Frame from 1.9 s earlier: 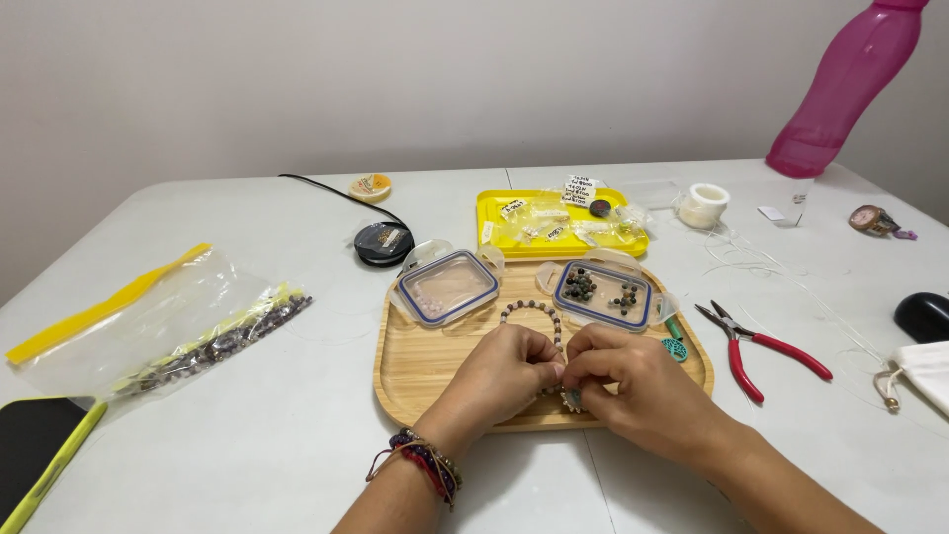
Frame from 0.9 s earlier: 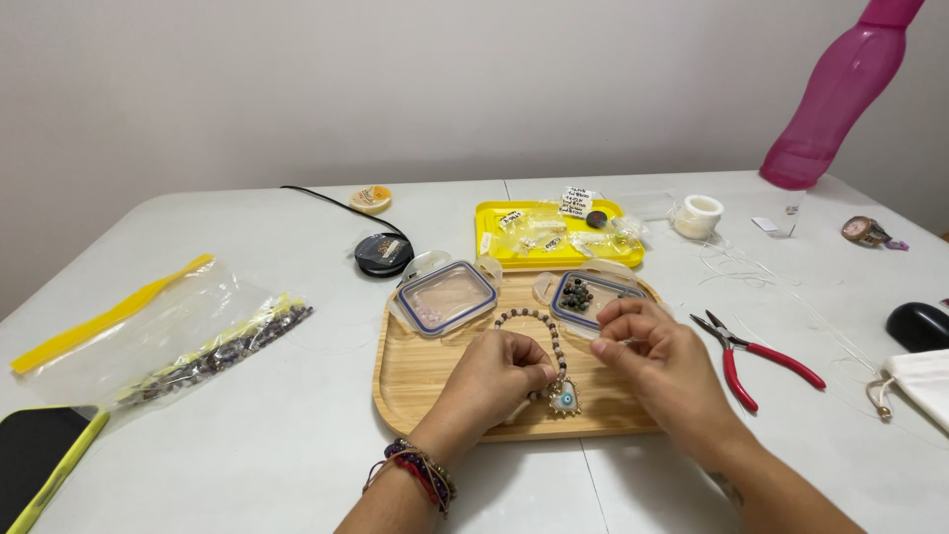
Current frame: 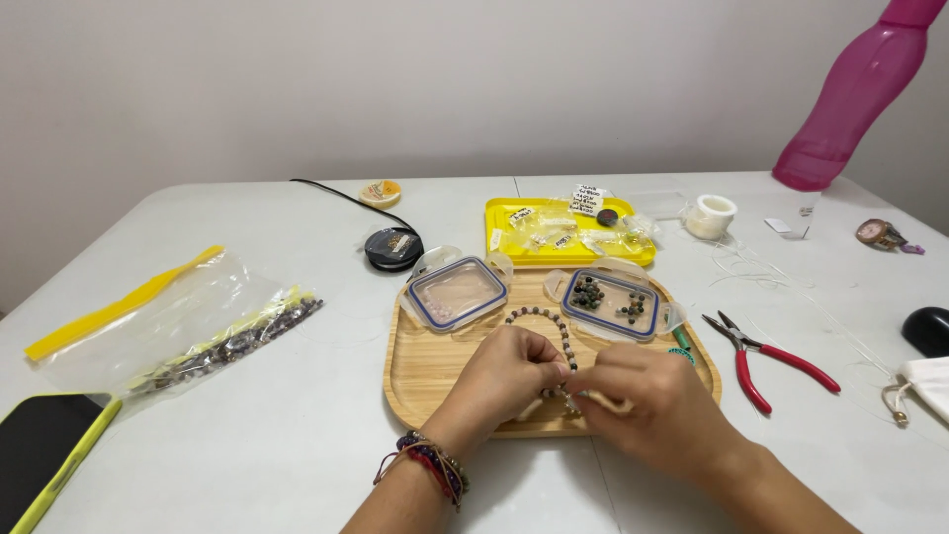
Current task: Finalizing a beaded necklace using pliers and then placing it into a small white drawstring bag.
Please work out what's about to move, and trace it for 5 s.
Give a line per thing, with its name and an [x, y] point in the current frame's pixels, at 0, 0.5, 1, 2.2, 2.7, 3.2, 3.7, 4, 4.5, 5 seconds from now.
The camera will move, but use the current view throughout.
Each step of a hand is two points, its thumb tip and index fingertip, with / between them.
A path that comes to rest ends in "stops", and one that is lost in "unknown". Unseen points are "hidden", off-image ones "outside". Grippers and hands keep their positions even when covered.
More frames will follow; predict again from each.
left hand: [564, 371]/[557, 389] [558, 379]/[556, 389] [562, 373]/[564, 382] [538, 366]/[550, 367] [541, 354]/[545, 363] [554, 360]/[559, 367] [540, 389]/[558, 379] [537, 394]/[558, 379] [551, 368]/[557, 376] [547, 342]/[562, 321]
right hand: [575, 393]/[571, 393] [567, 404]/[568, 409] [612, 346]/[607, 342] [594, 381]/[591, 387] [586, 396]/[581, 396] [591, 382]/[584, 391] [594, 390]/[586, 396] [598, 390]/[588, 394] [600, 390]/[584, 395] [574, 440]/[563, 397]

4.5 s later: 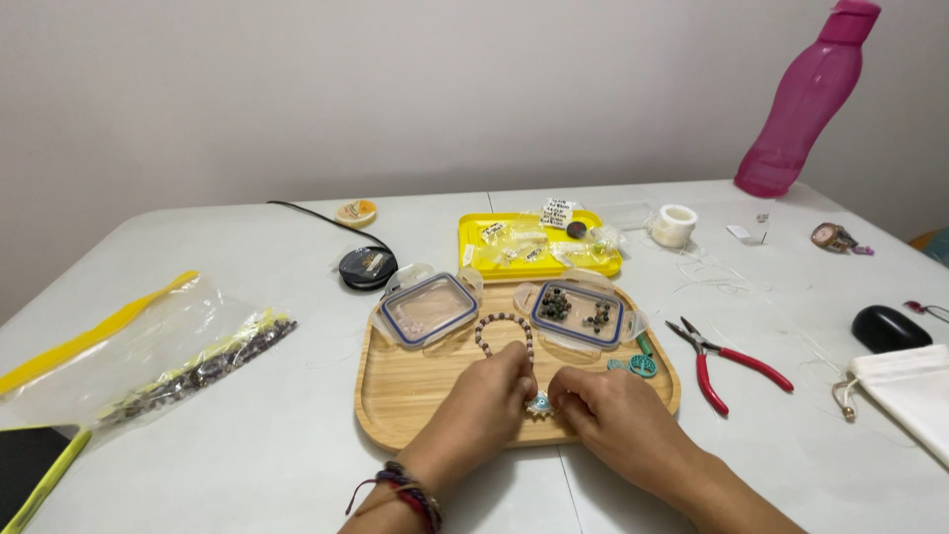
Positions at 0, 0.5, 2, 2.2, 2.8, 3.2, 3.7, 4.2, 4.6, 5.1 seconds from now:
left hand: [521, 381]/[527, 389] [519, 355]/[534, 334] [557, 456]/[527, 395] [557, 430]/[523, 402] [534, 400]/[528, 399] [538, 415]/[533, 404] [540, 409]/[538, 394] [541, 410]/[541, 398] [545, 391]/[538, 403] [540, 384]/[539, 390]
right hand: [571, 401]/[556, 407] [544, 453]/[535, 410] [524, 381]/[529, 387] [528, 374]/[527, 384] [537, 382]/[534, 384] [545, 356]/[541, 356] [575, 429]/[575, 433] [557, 385]/[556, 401] [546, 373]/[548, 402] [567, 378]/[567, 387]

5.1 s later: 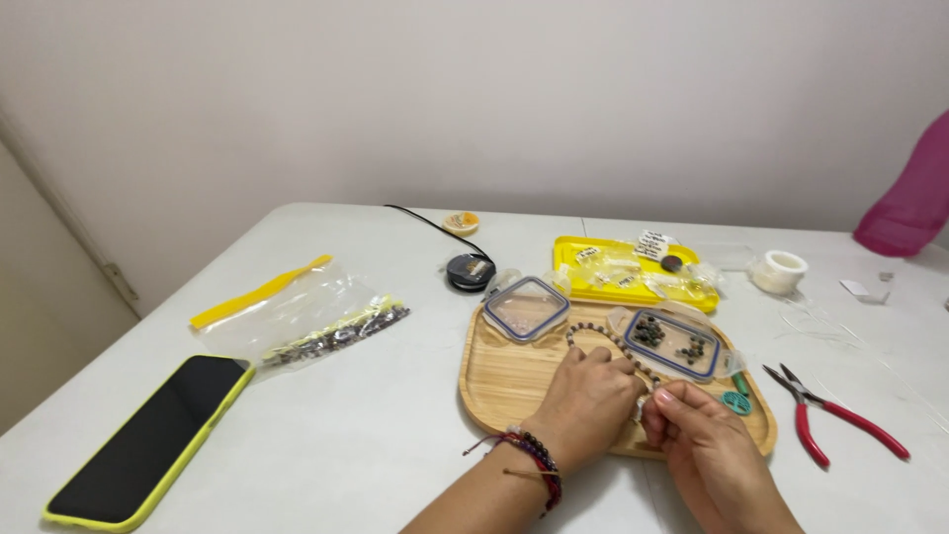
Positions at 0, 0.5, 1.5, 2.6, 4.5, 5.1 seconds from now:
beaded necklace with heart pendant: [614, 353] [622, 363] [608, 357] [614, 364] [622, 371] [621, 373]
left hand: [629, 397]/[626, 403] [629, 410]/[625, 415] [631, 418]/[607, 393] [626, 401]/[613, 381] [626, 398]/[627, 394] [589, 383]/[631, 374]
right hand: [658, 395]/[658, 404] [746, 353]/[730, 376] [631, 393]/[633, 397] [630, 413]/[645, 405] outside unknown

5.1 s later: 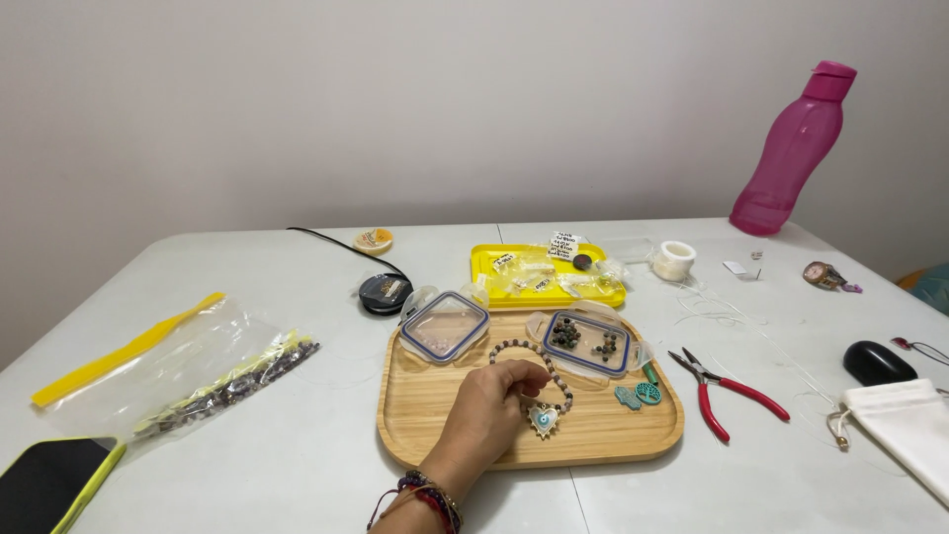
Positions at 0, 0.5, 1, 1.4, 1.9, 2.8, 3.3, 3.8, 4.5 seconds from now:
beaded necklace with heart pendant: [540, 383] [539, 383] [538, 383] [538, 386] [533, 382] [532, 382] [530, 401] [530, 401] [530, 388]
red-handled scissors: hidden [753, 410] [600, 401] [609, 400] [563, 400] [562, 400] [640, 388] [872, 423] [878, 423]
left hand: [510, 397]/[550, 382] [509, 394]/[549, 378] [510, 399]/[553, 380] [510, 400]/[553, 380] [510, 400]/[553, 381] [512, 403]/[555, 380] [524, 368]/[534, 350] [436, 531]/outside [496, 378]/[490, 376]

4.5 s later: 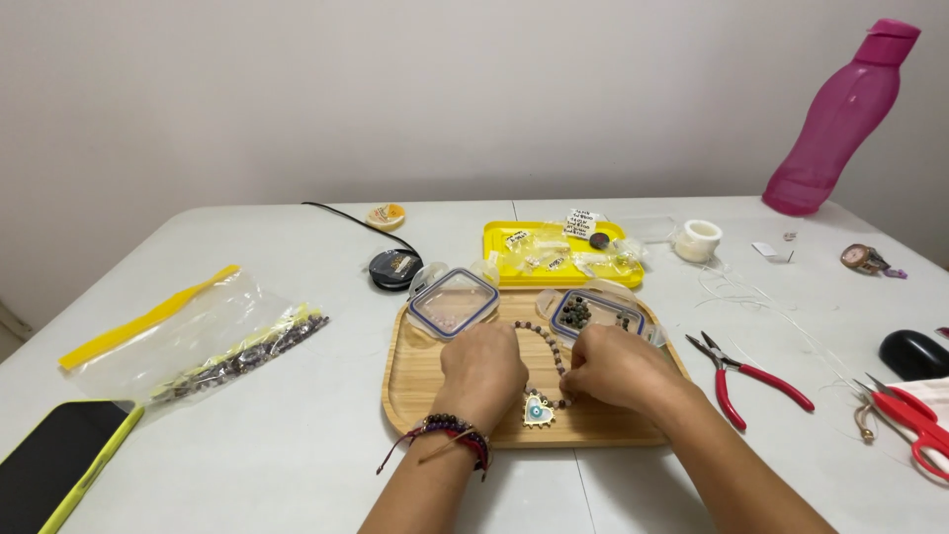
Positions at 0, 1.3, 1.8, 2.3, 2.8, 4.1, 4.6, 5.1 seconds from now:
beaded necklace with heart pendant: [540, 371] [545, 341] [535, 342] [522, 294] [551, 354] [531, 354] [544, 346] [544, 346]
left hand: [506, 360]/[500, 357] [543, 350]/[526, 280] [531, 376]/[483, 298] [533, 365]/[468, 288] [542, 321]/[568, 363] [575, 466]/[546, 411] unknown
right hand: [560, 385]/[578, 387] [565, 312]/[543, 305] [530, 279]/[517, 249] [535, 233]/[550, 214] [549, 268]/[545, 258] [524, 297]/[514, 298] [583, 373]/[606, 272] [585, 372]/[597, 272]

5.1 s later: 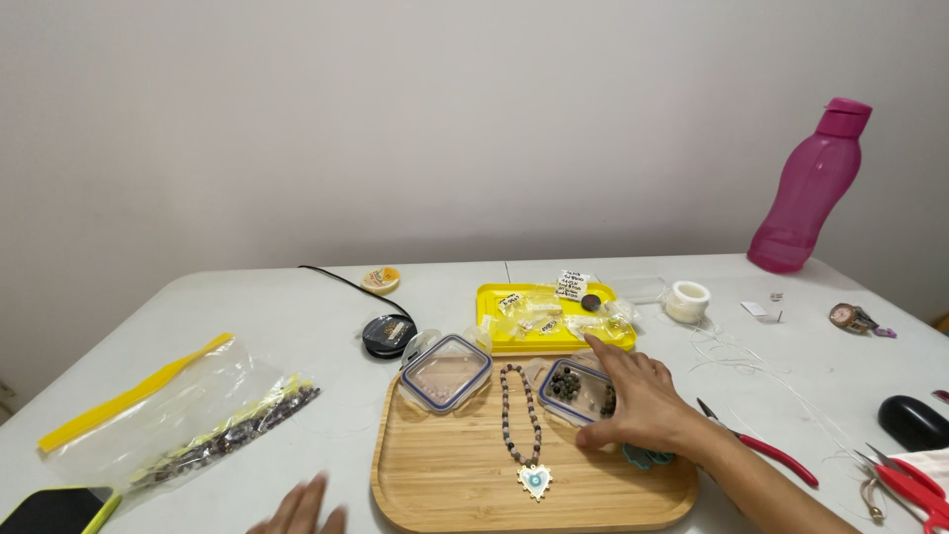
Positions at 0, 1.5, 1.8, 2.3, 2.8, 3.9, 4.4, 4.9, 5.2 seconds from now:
clear container of dark beads: [580, 392] [664, 334] [674, 346] stops
clear container of pale pink beads: [445, 372] [445, 372] [445, 372] [445, 372] [445, 372] [461, 304] [430, 324] [420, 348] [420, 348]
wooden tray: [532, 444] [535, 438] [542, 444] [564, 453] [571, 446] [571, 446] [571, 446] [571, 459] [570, 447]
left hand: outside/[342, 505] [392, 436]/[396, 373] [383, 454]/[404, 377] [387, 475]/[417, 380] [431, 467]/[411, 381] [481, 317]/[426, 282] [460, 328]/[402, 295] [486, 445]/[461, 369] outside/[454, 448]
right hand: [578, 440]/[587, 335] [633, 343]/[698, 322] [604, 381]/[609, 318] [676, 469]/[655, 447] [664, 440]/[656, 414] [652, 451]/[645, 420] [653, 446]/[644, 419] [652, 439]/[644, 413] outside/[628, 493]

